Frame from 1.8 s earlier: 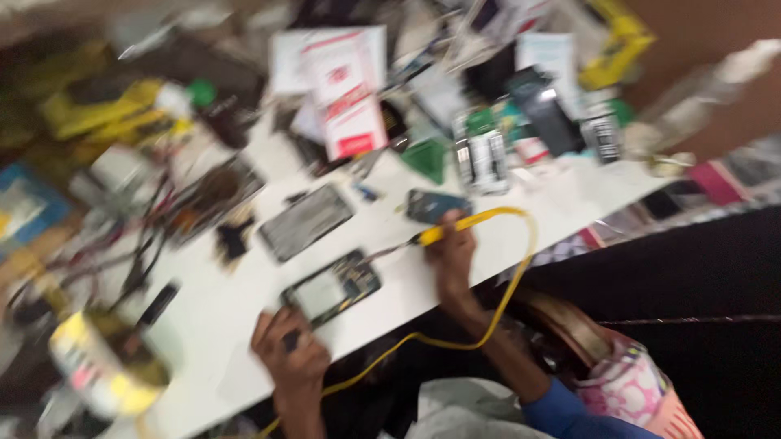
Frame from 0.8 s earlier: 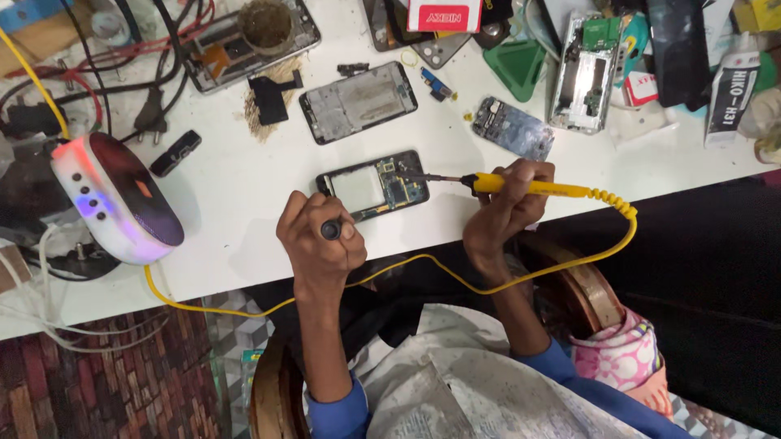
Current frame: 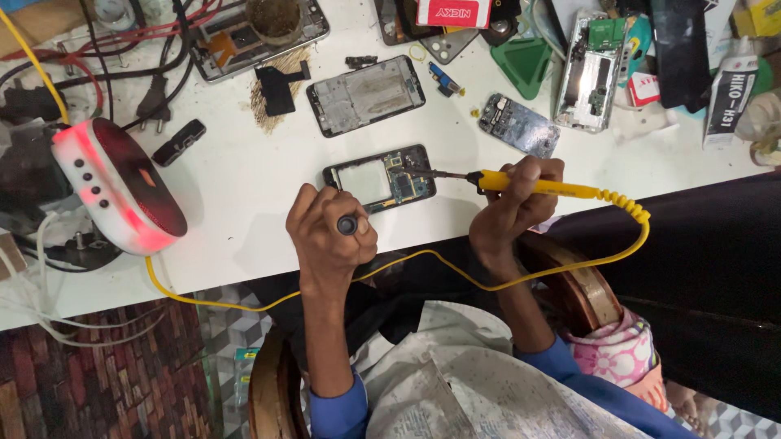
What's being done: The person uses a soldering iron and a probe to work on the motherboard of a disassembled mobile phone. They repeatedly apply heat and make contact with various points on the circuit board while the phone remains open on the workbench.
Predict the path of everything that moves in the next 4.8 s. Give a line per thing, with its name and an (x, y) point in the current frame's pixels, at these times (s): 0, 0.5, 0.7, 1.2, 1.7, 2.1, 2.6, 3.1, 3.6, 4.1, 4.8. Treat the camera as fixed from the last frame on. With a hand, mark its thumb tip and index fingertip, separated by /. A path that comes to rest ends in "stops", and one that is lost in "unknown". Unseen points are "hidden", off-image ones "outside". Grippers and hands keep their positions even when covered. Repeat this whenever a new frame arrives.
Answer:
yellow soldering iron: (503, 182) (496, 176) (496, 171) (486, 131) (478, 140) (498, 84) (381, 21) (372, 32) (453, 74) (486, 167) (507, 163)
black-handled probe: (347, 224) (352, 226) (355, 230) (351, 226) (349, 226) (354, 226) (354, 221) (356, 227) (334, 237) stops
left hand: (358, 202)/(350, 210) (363, 208)/(356, 215) (373, 214)/(368, 221) (368, 210)/(361, 215) (364, 208)/(357, 213) (365, 210)/(359, 218) (366, 208)/(358, 217) (369, 208)/(362, 215) (351, 210)/(350, 216) (397, 178)/(390, 180) (352, 219)/(349, 220)
right hand: (534, 167)/(520, 173) (509, 155)/(499, 167) (489, 153)/(491, 147) (441, 146)/(446, 131) (448, 148)/(456, 154) (497, 87)/(502, 78) (388, 37)/(377, 11) (375, 44)/(360, 25) (458, 91)/(451, 65) (494, 171)/(483, 154) (518, 162)/(508, 159)

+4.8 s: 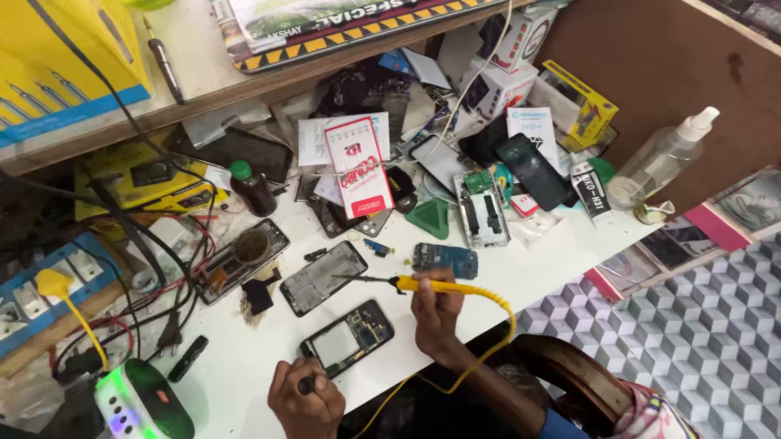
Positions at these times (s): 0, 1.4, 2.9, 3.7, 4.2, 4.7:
yellow soldering iron: (420, 284) (442, 281) (434, 289) (432, 303) (422, 314) (426, 307)
black-handled probe: (306, 384) (292, 378) (300, 347) (312, 351) (306, 351) (314, 354)
left hand: (313, 367)/(313, 371) (306, 363)/(298, 359) (306, 341)/(303, 342) (321, 348)/(311, 343) (312, 346)/(309, 343) (324, 351)/(311, 346)
right hand: (426, 281)/(421, 281) (458, 266)/(453, 274) (454, 274)/(447, 284) (450, 282)/(442, 297) (441, 297)/(436, 303) (444, 294)/(441, 299)

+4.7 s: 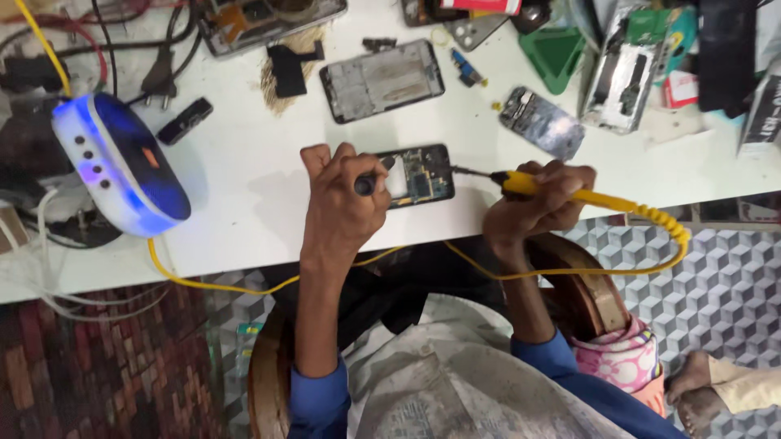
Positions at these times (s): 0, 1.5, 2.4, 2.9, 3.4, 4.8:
yellow soldering iron: (530, 184) (519, 169) (485, 126) (545, 177) (556, 169) (562, 179)
black-handled probe: (371, 178) (370, 180) (371, 177) (375, 187) (326, 247) (336, 174)
left hand: (381, 178)/(374, 169) (380, 171)/(374, 173) (382, 172)/(376, 171) (384, 174)/(381, 178) (331, 248)/(323, 232) (352, 169)/(346, 171)
right hand: (576, 185)/(550, 182) (550, 149)/(525, 161) (460, 111)/(466, 119) (558, 154)/(556, 159) (583, 177)/(573, 162) (603, 185)/(584, 179)

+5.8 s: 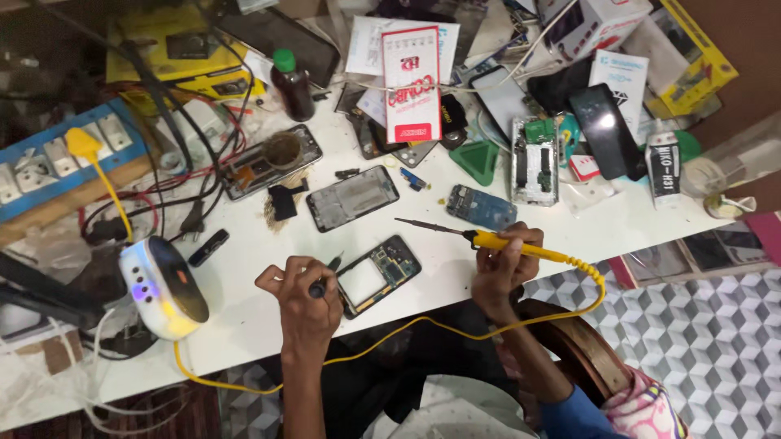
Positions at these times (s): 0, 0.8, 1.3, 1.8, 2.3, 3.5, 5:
yellow soldering iron: (495, 243) (500, 248) (499, 254) (490, 249) (481, 250) (340, 156) (329, 163)
black-handled probe: (323, 280) (366, 291) (365, 317) (329, 276) (329, 257) (291, 300) (289, 298)
left hand: (332, 274)/(329, 274) (377, 288)/(377, 287) (370, 315)/(368, 319) (333, 277)/(333, 276) (341, 262)/(333, 255) (297, 292)/(299, 298) (298, 288)/(293, 293)
right hand: (521, 240)/(508, 240) (524, 246)/(510, 244) (522, 250)/(508, 248) (516, 245)/(503, 246) (507, 247)/(496, 248) (341, 165)/(336, 150) (340, 165)/(336, 158)

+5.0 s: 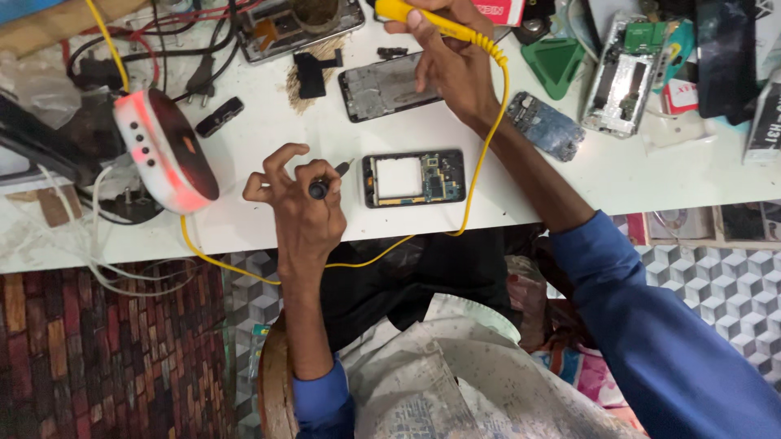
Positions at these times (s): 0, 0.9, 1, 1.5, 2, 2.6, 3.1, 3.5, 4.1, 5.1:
yellow soldering iron: (403, 11) (383, 25) (383, 24) outside (566, 147) (562, 143) (560, 149) (563, 154) (562, 161) (560, 164)
black-handled probe: (327, 182) (341, 183) (340, 183) (340, 183) (331, 187) (335, 175) (338, 170) (355, 167) (347, 170) (351, 160)
left hand: (340, 172)/(331, 177) (344, 178)/(343, 180) (348, 175)/(340, 178) (345, 177)/(342, 182) (347, 182)/(339, 183) (354, 169)/(348, 174) (356, 165)/(351, 169) (374, 164)/(362, 167) (364, 160)/(358, 169) (368, 154)/(363, 160)
right hand: (418, 16)/(411, 6) (381, 39)/(380, 15) (381, 39)/(382, 16) (494, 9)/outside (606, 154)/(579, 140) (608, 157)/(578, 138) (604, 161)/(572, 141) (609, 159)/(579, 149) (606, 167)/(576, 152) (609, 175)/(574, 159)

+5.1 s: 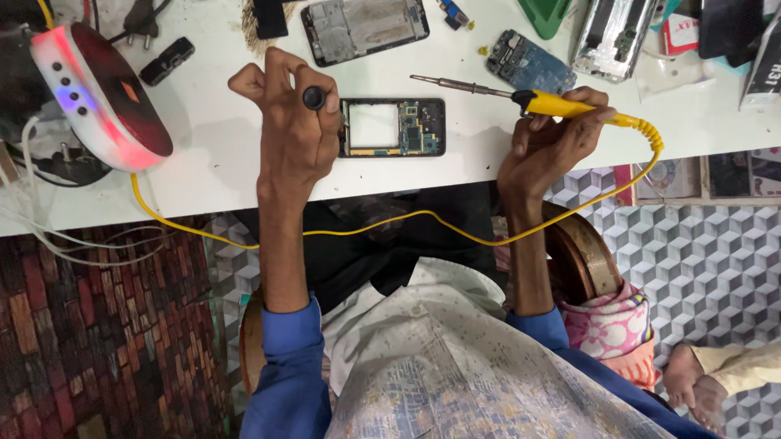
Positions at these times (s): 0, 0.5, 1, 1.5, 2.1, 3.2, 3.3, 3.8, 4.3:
yellow soldering iron: (555, 106) (553, 116) (550, 129) (548, 131) (548, 136) (526, 134) (515, 130) (480, 117) (521, 128)
black-handled probe: (317, 99) (311, 121) (311, 139) (305, 139) (299, 133) (296, 132) (298, 132) (302, 132) (296, 125)
left hand: (337, 89)/(333, 99) (334, 112)/(325, 121) (334, 117)/(324, 127) (327, 118)/(319, 133) (320, 115)/(315, 126) (315, 120)/(312, 126) (314, 118)/(313, 124) (318, 115)/(316, 127) (315, 111)/(313, 126)
right hand: (610, 116)/(572, 99) (615, 119)/(584, 111) (614, 120)/(589, 117) (614, 124)/(584, 124) (614, 133)/(589, 128) (585, 123)/(553, 127) (566, 113)/(538, 122) (480, 87)/(475, 108) (544, 111)/(543, 118)

